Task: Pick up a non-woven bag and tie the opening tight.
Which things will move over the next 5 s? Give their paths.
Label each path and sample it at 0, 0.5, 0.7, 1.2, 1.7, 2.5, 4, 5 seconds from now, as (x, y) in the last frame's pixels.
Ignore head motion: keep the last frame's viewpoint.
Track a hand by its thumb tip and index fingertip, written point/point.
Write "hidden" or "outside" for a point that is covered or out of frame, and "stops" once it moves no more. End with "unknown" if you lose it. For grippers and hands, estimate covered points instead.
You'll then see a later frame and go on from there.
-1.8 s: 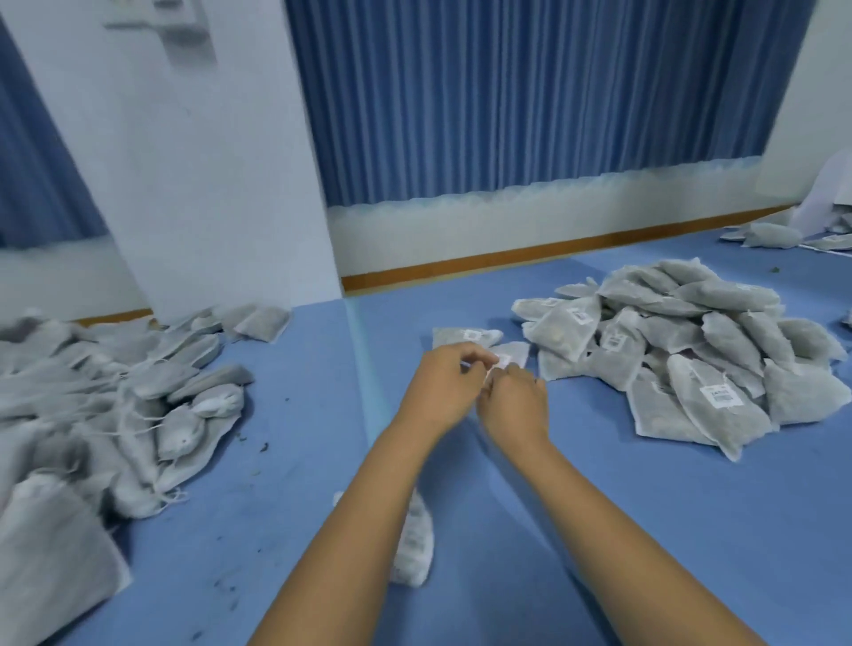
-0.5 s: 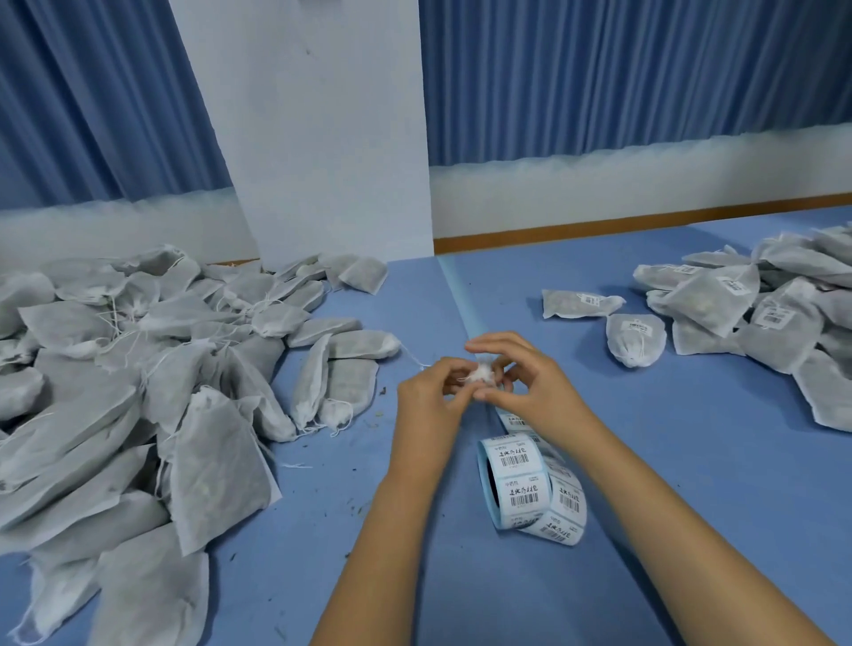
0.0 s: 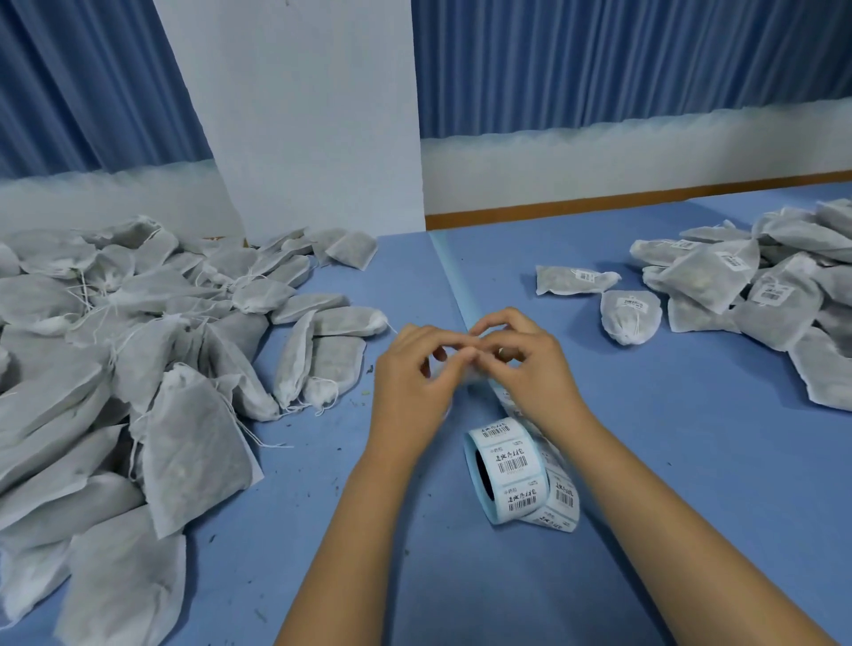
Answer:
white non-woven drawstring bag: (469, 369) (455, 358) (456, 377) (461, 396) (452, 402) (449, 380) (453, 399) (438, 355)
left hand: (470, 348)/(481, 344) (468, 359)/(478, 340) (476, 359)/(474, 367) (471, 361)/(484, 367) (462, 372)/(475, 376) (457, 357)/(466, 358) (436, 376)/(450, 350) (441, 347)/(427, 341)
right hand: (470, 355)/(461, 356) (482, 338)/(482, 338) (511, 316)/(512, 321) (498, 348)/(497, 348) (473, 373)/(473, 375) (467, 359)/(466, 363) (513, 336)/(510, 340) (470, 365)/(472, 365)

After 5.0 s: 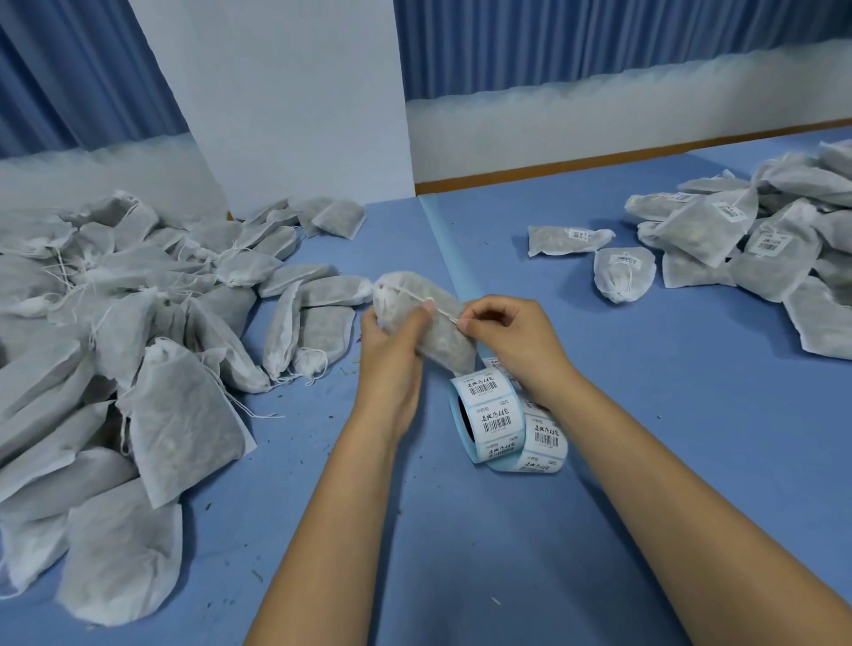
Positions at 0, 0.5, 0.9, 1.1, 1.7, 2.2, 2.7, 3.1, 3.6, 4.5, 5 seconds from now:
white non-woven drawstring bag: (426, 320) (405, 324) (431, 306) (448, 313) (414, 310) (437, 303) (415, 321) (435, 333) (442, 336) (445, 335) (471, 320)
white barcode label: hidden (495, 367) (477, 326) (479, 335) (444, 326) (466, 313) (493, 294) (446, 321) (452, 321) (449, 326) (476, 296)
left hand: (427, 311)/(414, 306) (415, 318)/(374, 296) (444, 333)/(453, 327) (470, 342)/(465, 331) (421, 322)/(431, 323) (446, 320)/(449, 322) (426, 315)/(428, 295) (448, 328)/(450, 295) (456, 322)/(457, 294) (436, 310)/(439, 327) (406, 324)/(414, 315)
right hand: (457, 328)/(459, 328) (494, 388)/(528, 381) (490, 343)/(487, 343) (480, 342)/(474, 343) (481, 341)/(478, 344) (467, 301)/(461, 335) (508, 291)/(512, 310) (455, 317)/(461, 328) (452, 318)/(470, 335) (454, 331)/(459, 321) (482, 326)/(486, 331)

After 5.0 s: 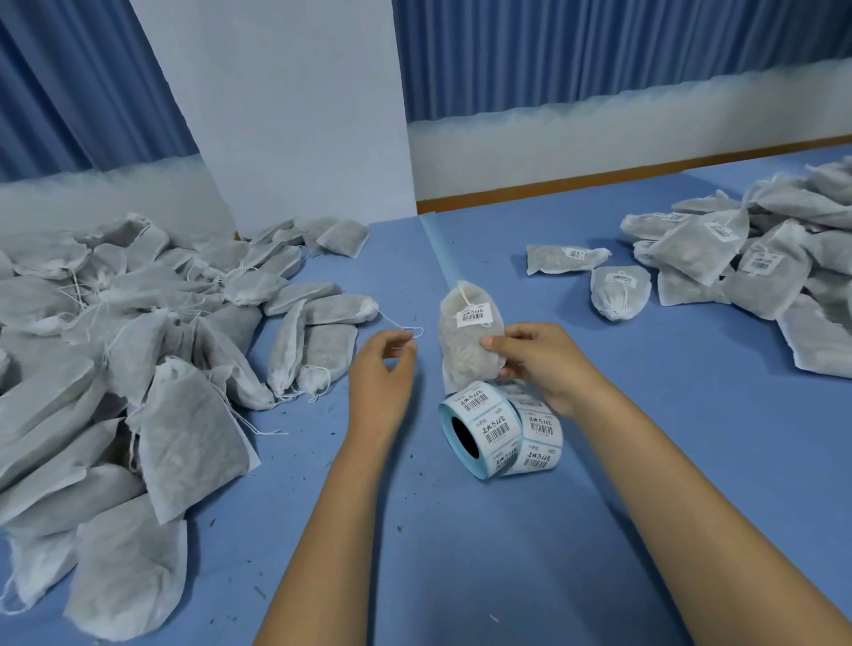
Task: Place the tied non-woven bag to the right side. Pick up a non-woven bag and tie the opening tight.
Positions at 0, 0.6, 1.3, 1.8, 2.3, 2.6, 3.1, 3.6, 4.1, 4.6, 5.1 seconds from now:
white non-woven drawstring bag: (470, 338) (598, 263) stops
white non-woven drawstring bag: (328, 356) (328, 356) (487, 316) (500, 309) (482, 331) (474, 325) (451, 335) (428, 384) (433, 390) (427, 381) (425, 377)
white barcode label: (474, 316) (534, 288) (603, 257) stops
left hand: (407, 342)/(415, 334) (396, 357)/(387, 332) (438, 350)/(445, 325) (429, 347)/(444, 352) (468, 364)/(470, 372) (441, 347)/(449, 325) (438, 346)/(440, 345) (439, 339)/(446, 345) (438, 349)/(447, 337) (447, 343)/(452, 344) (441, 336)/(445, 341)
right hand: (481, 345)/(485, 349) (541, 314)/(538, 314) (479, 312)/(464, 320) (506, 309)/(501, 303) (456, 346)/(447, 357) (467, 339)/(469, 363) (469, 333)/(460, 344) (491, 306)/(491, 311) (453, 347)/(450, 347) (460, 337)/(456, 342) (450, 340)/(456, 343)

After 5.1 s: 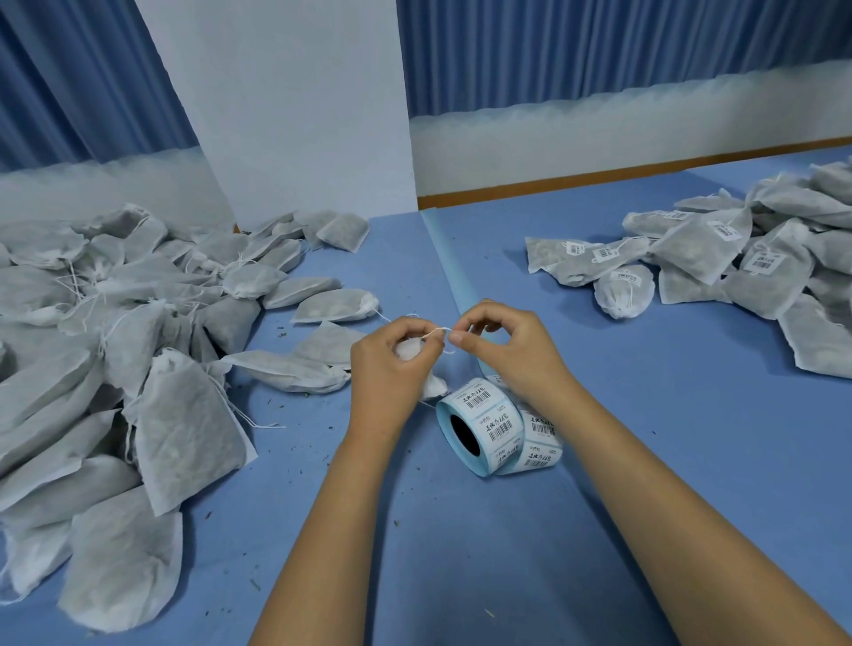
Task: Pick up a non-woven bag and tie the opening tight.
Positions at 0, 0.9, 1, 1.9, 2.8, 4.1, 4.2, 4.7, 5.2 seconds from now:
white non-woven drawstring bag: (423, 372) (435, 384) (435, 386) (399, 364) (418, 335) (451, 324) (451, 326) (442, 331) (425, 311)
white barcode label: hidden hidden hidden hidden hidden (483, 351) (480, 351) (467, 347) (460, 331)
left hand: (441, 331)/(444, 336) (450, 329)/(461, 328) (451, 333)/(463, 325) (395, 334)/(385, 316) (377, 286)/(381, 300) (476, 358)/(469, 343) (478, 361)/(471, 346) (457, 341)/(468, 343) (446, 324)/(446, 320)
right hand: (449, 335)/(455, 338) (457, 327)/(460, 334) (465, 326)/(463, 330) (499, 297)/(498, 301) (447, 339)/(447, 341) (490, 358)/(486, 357) (486, 355)/(478, 355) (486, 353)/(476, 352) (469, 309)/(465, 346)

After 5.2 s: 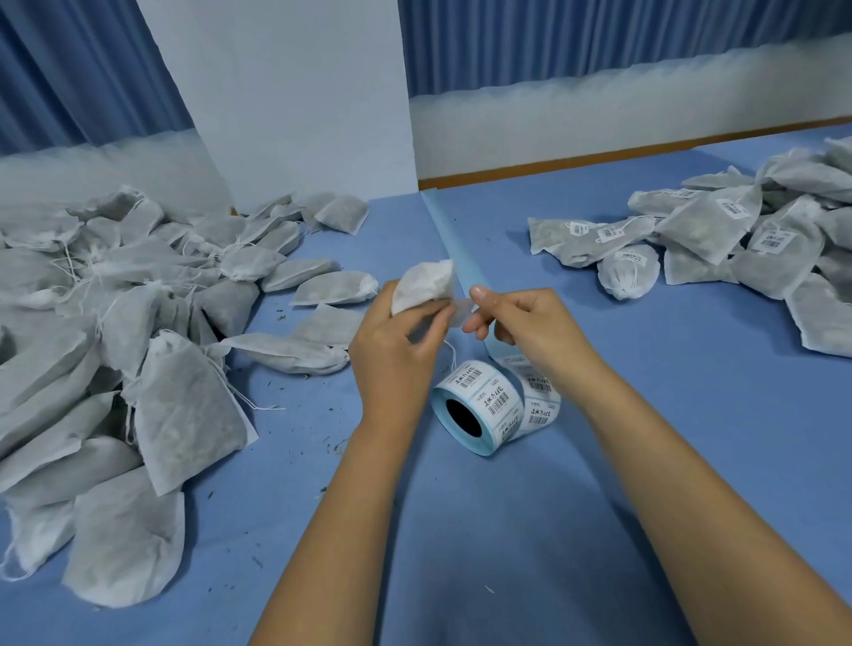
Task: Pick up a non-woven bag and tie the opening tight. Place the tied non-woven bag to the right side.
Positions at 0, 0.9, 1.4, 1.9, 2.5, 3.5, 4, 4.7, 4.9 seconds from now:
white non-woven drawstring bag: (425, 290) (428, 305) (438, 309) (450, 313) (449, 302) (623, 208) stops
white non-woven drawstring bag: (329, 326) (329, 326) (329, 326) (329, 326) (329, 326) (329, 326) (332, 314) (347, 320) (382, 322)
white non-woven drawstring bag: (289, 353) (289, 353) (289, 353) (289, 353) (289, 353) (289, 353) (289, 353) (299, 365) (302, 370)
left hand: (446, 304)/(446, 300) (444, 319)/(445, 285) (450, 315)/(457, 284) (453, 321)/(434, 268) (432, 301)/(399, 288) (429, 325)/(446, 303) (368, 351)/(381, 343) (384, 328)/(399, 318) (342, 325)/(354, 307)
right hand: (470, 288)/(465, 326) (456, 314)/(462, 324) (444, 320)/(473, 334) (466, 310)/(469, 309) (468, 319)/(472, 318) (501, 308)/(497, 305) (477, 326)/(473, 323) (471, 330)/(453, 308) (459, 340)/(446, 325)

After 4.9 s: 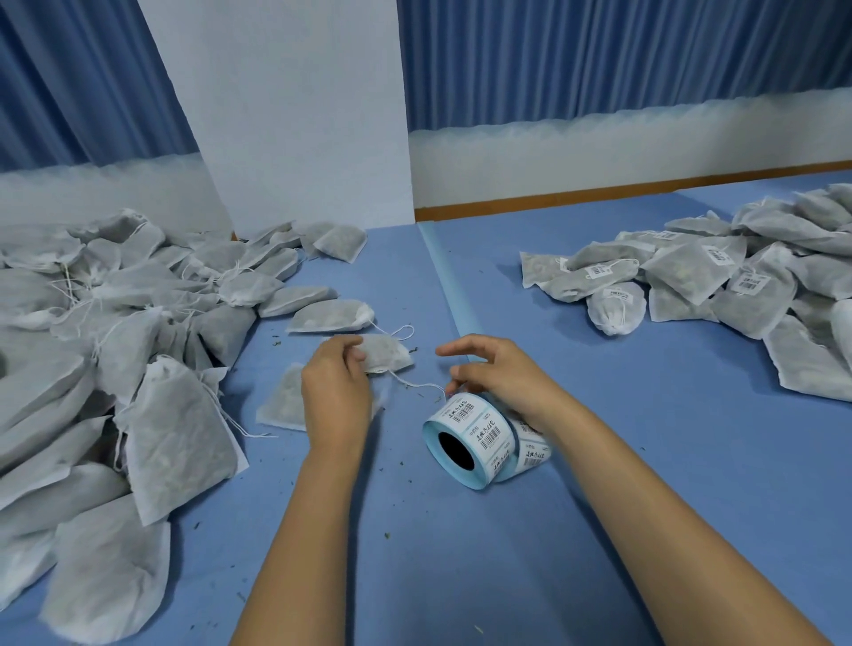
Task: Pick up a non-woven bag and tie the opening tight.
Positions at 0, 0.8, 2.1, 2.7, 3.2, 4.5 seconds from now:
white non-woven drawstring bag: (378, 353) (347, 355) (348, 372) (417, 387) (413, 378) (423, 382)
left hand: (339, 354)/(351, 337) (395, 373)/(423, 361) (417, 354)/(423, 355) (426, 341)/(440, 330) (447, 362)/(458, 360) (433, 348)/(445, 354)
right hand: (452, 372)/(440, 356) (458, 335)/(431, 346) (469, 332)/(466, 322) (445, 363)/(442, 362) (455, 344)/(452, 349) (443, 348)/(449, 348)

